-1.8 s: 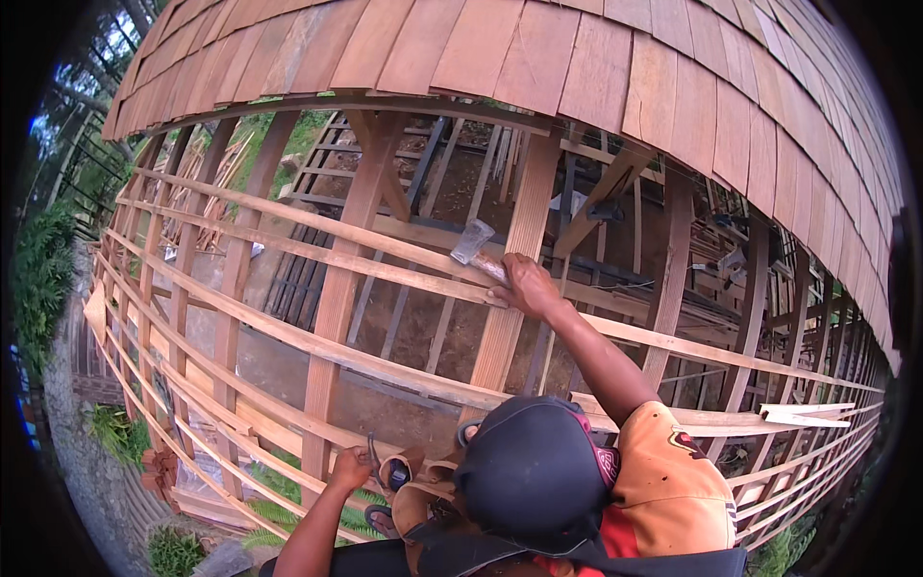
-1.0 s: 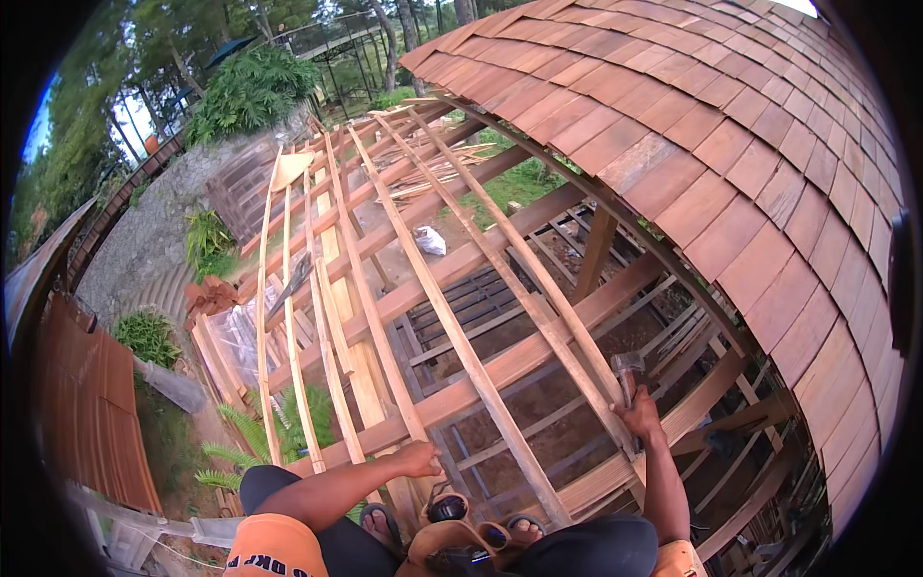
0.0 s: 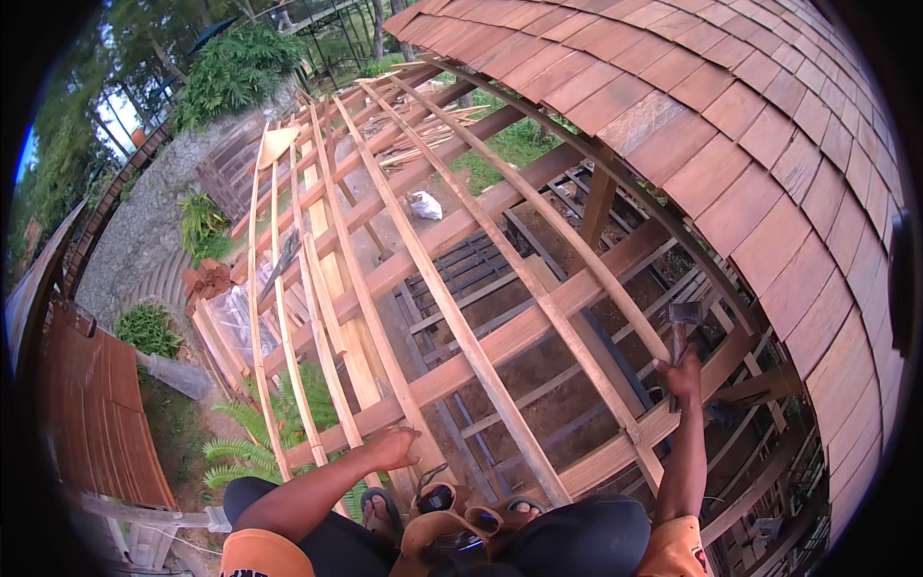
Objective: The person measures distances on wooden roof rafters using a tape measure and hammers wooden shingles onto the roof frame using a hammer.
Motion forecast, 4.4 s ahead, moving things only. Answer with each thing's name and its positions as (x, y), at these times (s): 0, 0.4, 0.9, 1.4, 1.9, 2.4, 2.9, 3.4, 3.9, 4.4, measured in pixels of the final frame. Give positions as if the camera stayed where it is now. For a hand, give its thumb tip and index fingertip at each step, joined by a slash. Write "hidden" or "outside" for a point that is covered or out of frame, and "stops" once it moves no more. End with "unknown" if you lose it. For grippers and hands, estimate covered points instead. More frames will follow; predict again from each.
hatchet with wooden handle: (681, 332) (680, 330) (686, 333) (680, 332) (689, 328) (614, 398) (665, 382) (682, 458) (666, 442) (661, 442)
short notched wooden spacer stick: hidden hidden hidden (389, 450) (383, 381) (568, 405) (628, 393) (630, 353) (696, 297) (693, 294)
long thin wooden batten: (529, 193) (593, 253) (587, 234) (592, 255) (591, 252) (592, 264) stops
left hand: (420, 458)/(418, 432) (409, 449)/(423, 446) (397, 465)/(390, 463) (403, 464)/(387, 465) (354, 364)/(353, 380) (525, 405)/(529, 437) (587, 415)/(592, 397) (602, 376)/(599, 373) (695, 296)/(689, 297) (690, 297)/(682, 293)
right hand: (658, 362)/(684, 348) (662, 354)/(683, 348) (670, 353)/(690, 330) (662, 359)/(685, 351) (670, 353)/(695, 342) (591, 399)/(594, 391) (645, 378)/(643, 379) (658, 460)/(670, 468) (645, 453)/(661, 462) (637, 457)/(656, 462)

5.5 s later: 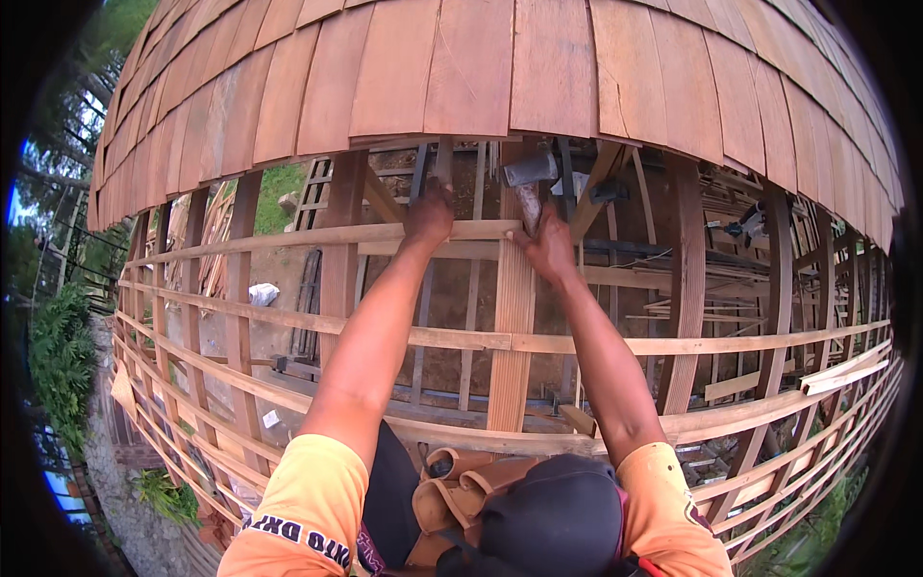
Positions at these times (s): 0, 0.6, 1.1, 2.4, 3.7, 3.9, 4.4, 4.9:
hatchet with wooden handle: (529, 193) (529, 201) (519, 197) (527, 198) (525, 198) (538, 208) (548, 252) (538, 227)
short notched wooden spacer stick: (443, 173) (439, 187) (429, 267) (465, 185) (471, 178) (484, 179) (486, 178) (491, 173)
left hand: (447, 189)/(436, 189) (438, 199)/(435, 193) (426, 298)/(422, 303) (465, 204)/(458, 209) (477, 186)/(466, 198) (485, 187)/(476, 204) (487, 188)/(477, 199) (488, 188)/(482, 197)
right hand: (514, 236)/(541, 220) (513, 238)/(539, 223) (506, 233)/(530, 216) (510, 234)/(537, 221) (505, 237)/(531, 225) (516, 239)/(537, 228) (536, 278)/(557, 269) (524, 261)/(549, 250)

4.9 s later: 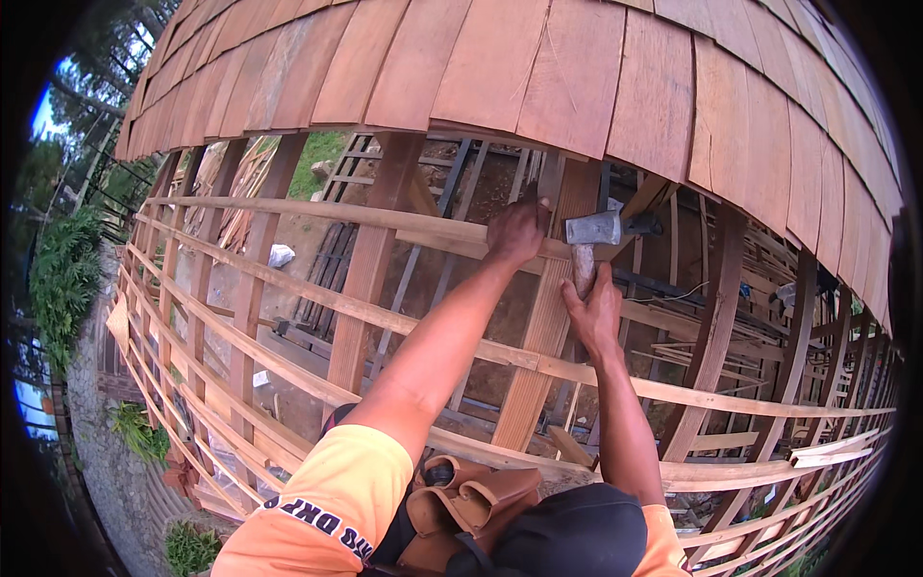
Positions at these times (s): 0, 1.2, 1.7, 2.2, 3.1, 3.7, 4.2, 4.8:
hatchet with wooden handle: (587, 252) (596, 368) (596, 370) (595, 351) (571, 248) (592, 249) (591, 287) (604, 291)
short notched wooden spacer stick: (548, 188) (547, 207) (543, 195) (539, 193) (540, 183) (547, 182) (532, 185) (533, 191)
long thin wooden batten: (375, 216) (391, 229) (385, 226) (383, 223) (376, 222) (382, 221) stops
left hand: (543, 202)/(533, 210) (533, 243)/(543, 247) (563, 232)/(565, 230) (561, 240)/(564, 224) (561, 248)/(554, 237) (565, 248)/(562, 223) (532, 218)/(520, 191) (533, 226)/(515, 215)
right hand: (566, 284)/(592, 277) (576, 402)/(598, 383) (577, 401)/(597, 385) (583, 390)/(600, 353) (597, 299)/(593, 245) (607, 301)/(610, 251) (589, 333)/(605, 293) (598, 329)/(605, 302)

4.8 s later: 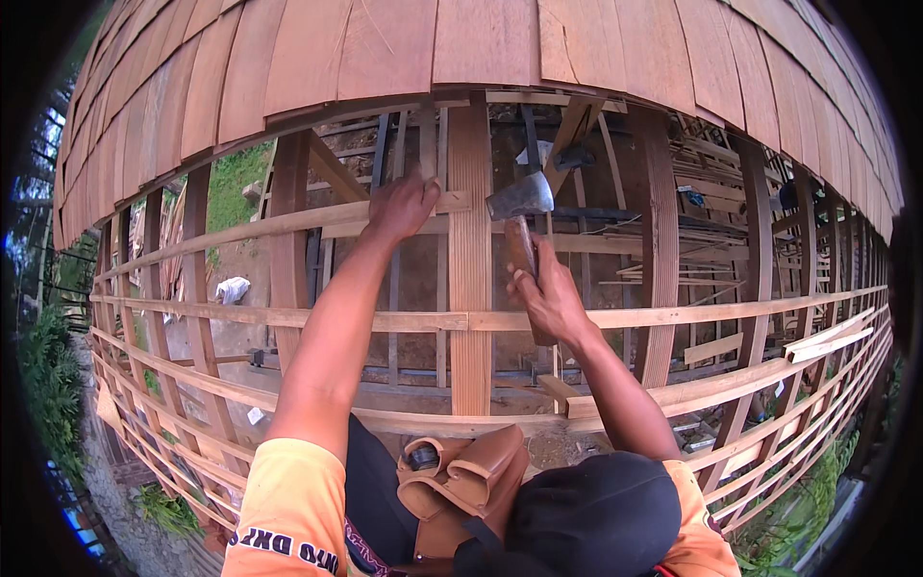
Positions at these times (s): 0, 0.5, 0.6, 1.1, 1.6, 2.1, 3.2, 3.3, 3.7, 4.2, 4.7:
hatchet with wooden handle: (519, 231) (501, 229) (503, 227) (485, 229) (486, 200) (483, 153) (625, 228) (568, 199) (624, 249) (556, 212) (510, 200)
short notched wooden spacer stick: (427, 150) (428, 148) (430, 147) (410, 157) (428, 152) (439, 134) stops
left hand: (434, 184)/(415, 179) (434, 176)/(416, 171) (437, 176)/(420, 172) (420, 187)/(404, 196) (437, 186)/(424, 193) (448, 183)/(437, 189) (444, 180)/(433, 181) stops
right hand: (523, 272)/(525, 242) (501, 259)/(500, 237) (501, 263)/(503, 239) (486, 266)/(490, 243) (507, 247)/(501, 197) (495, 217)/(493, 156) (500, 243)/(515, 204) (501, 238)/(517, 215) (524, 269)/(541, 212) (518, 258)/(532, 213) (524, 245)/(530, 222)

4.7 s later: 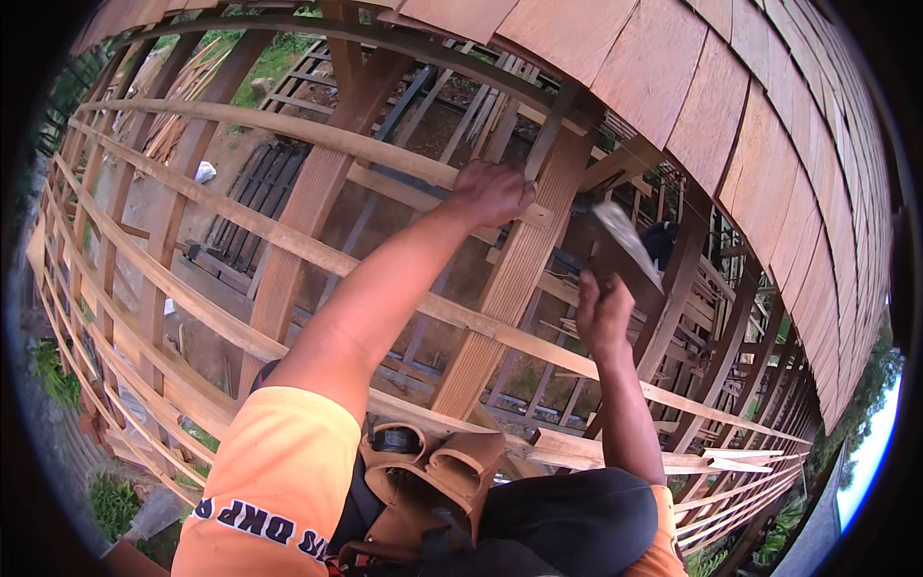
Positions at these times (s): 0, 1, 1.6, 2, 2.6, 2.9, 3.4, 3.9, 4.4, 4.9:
hatchet with wooden handle: (616, 254) (570, 242) (551, 241) (542, 290) (541, 307) (542, 307) (526, 297) (538, 290) (527, 291) (509, 285)
short notched wooden spacer stick: (545, 141) (554, 142) (534, 141) (516, 132) (330, 71) (353, 84) (345, 70) (233, 315) (162, 283) (192, 145)
left hand: (529, 184)/(509, 181) (529, 187)/(508, 181) (529, 187)/(510, 181) (511, 163)/(493, 148) (335, 90)/(313, 87) (345, 103)/(330, 99) (343, 84)/(322, 81) (217, 375)/(223, 379) (134, 335)/(107, 344) (160, 195)/(153, 211)
right hand: (615, 298)/(618, 278) (588, 292)/(601, 273) (552, 283)/(563, 281) (516, 316)/(517, 313) (515, 331)/(525, 322) (512, 328)/(524, 316) (505, 329)/(521, 320) (517, 323)/(525, 309) (516, 329)/(524, 311) (509, 330)/(519, 313)

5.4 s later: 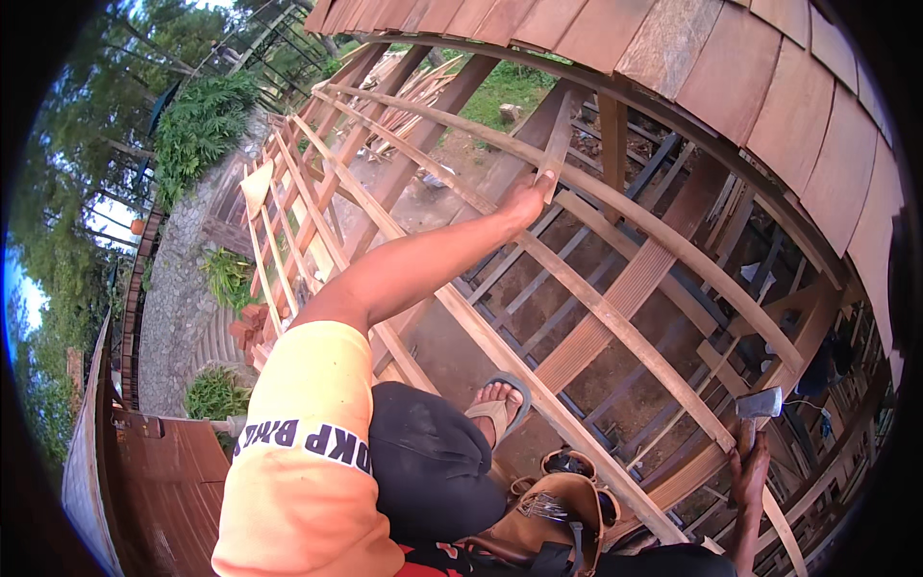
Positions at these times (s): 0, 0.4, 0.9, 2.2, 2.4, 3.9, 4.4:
short notched wooden spacer stick: (557, 147) (530, 116) (527, 119) (521, 120) (556, 109) (661, 149) (651, 148)
left hand: (548, 174)/(547, 182) (543, 150)/(553, 166) (543, 150)/(553, 151) (538, 150)/(538, 146) (561, 142)/(558, 143) (660, 177)/(637, 173) (643, 180)/(624, 175)

